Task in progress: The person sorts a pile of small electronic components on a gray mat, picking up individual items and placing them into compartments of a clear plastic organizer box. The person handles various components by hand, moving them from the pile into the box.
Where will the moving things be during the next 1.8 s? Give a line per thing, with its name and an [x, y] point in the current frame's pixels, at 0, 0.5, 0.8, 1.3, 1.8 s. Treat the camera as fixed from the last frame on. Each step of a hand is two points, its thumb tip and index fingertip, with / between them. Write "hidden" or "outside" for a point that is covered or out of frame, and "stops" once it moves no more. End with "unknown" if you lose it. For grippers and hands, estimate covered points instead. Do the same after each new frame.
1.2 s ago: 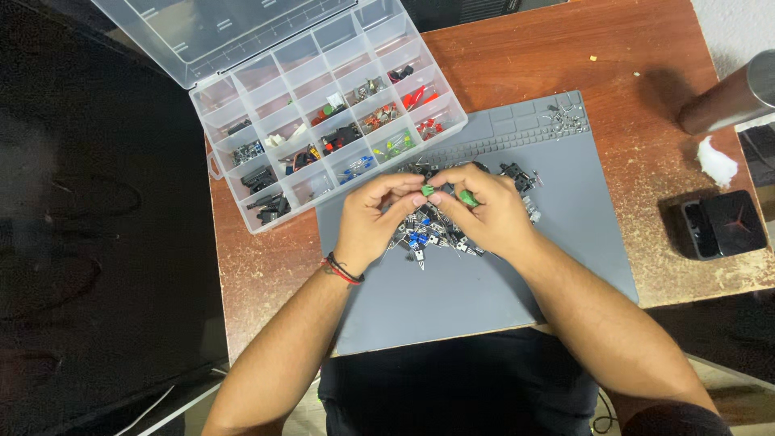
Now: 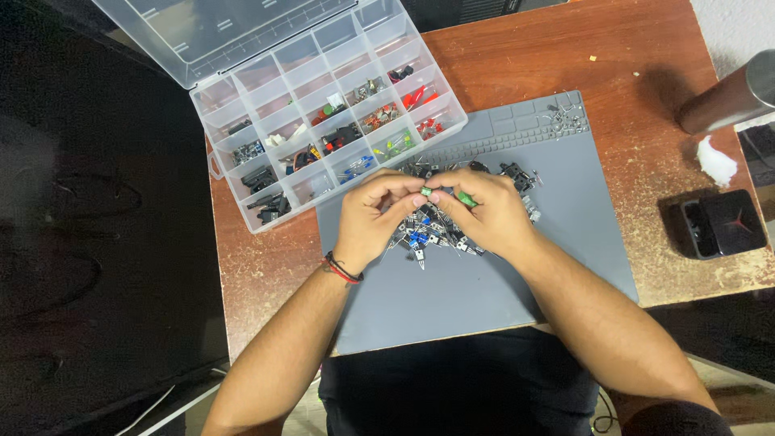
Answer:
right hand: [432, 190]/[425, 180] [438, 194]/[438, 183] [436, 190]/[437, 185] [438, 194]/[445, 181] [437, 194]/[454, 190]

